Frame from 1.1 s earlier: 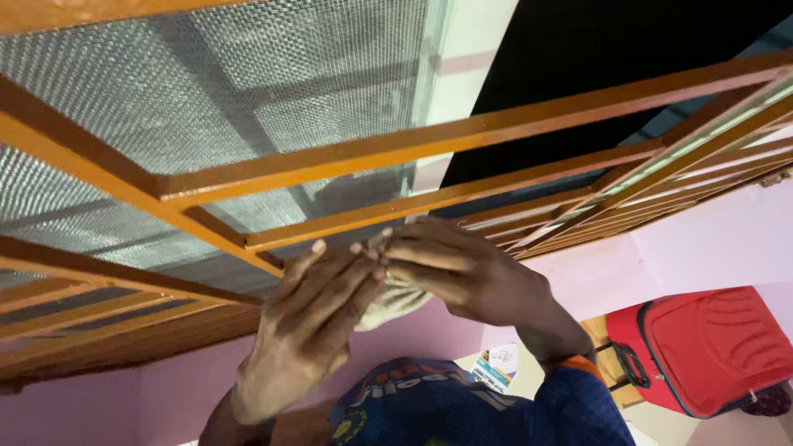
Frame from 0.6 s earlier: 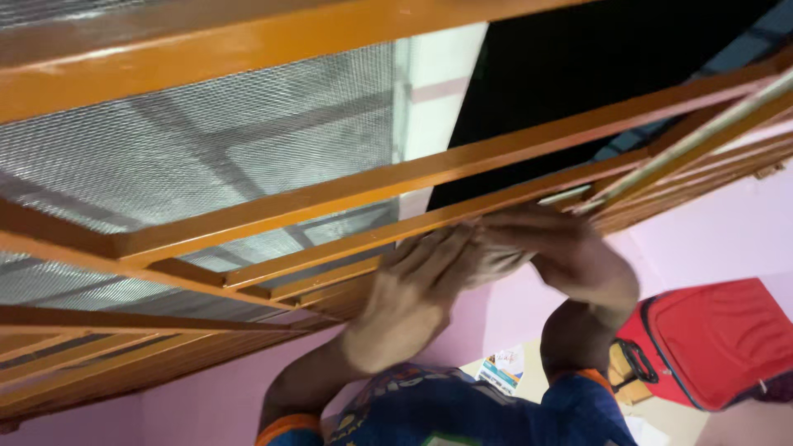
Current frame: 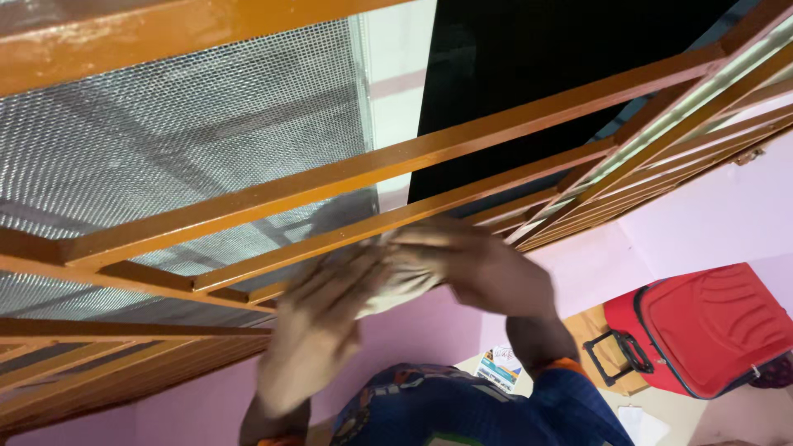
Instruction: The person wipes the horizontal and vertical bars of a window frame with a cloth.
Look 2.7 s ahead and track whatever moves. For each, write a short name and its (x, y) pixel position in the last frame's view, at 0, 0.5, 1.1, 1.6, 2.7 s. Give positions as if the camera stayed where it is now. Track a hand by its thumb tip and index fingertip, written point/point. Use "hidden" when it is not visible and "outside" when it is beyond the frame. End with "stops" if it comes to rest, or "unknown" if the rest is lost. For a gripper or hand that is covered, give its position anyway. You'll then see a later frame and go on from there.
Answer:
crumpled off-white cloth: (400, 282) (469, 260) (455, 261) (379, 304) (293, 337)
left hand: (349, 310)/(382, 260) (421, 283)/(450, 245) (401, 295)/(436, 241) (342, 324)/(360, 288) (268, 363)/(277, 326)
right hand: (450, 276)/(407, 262) (516, 257)/(456, 232) (508, 261)/(452, 228) (414, 291)/(380, 273) (331, 327)/(295, 320)

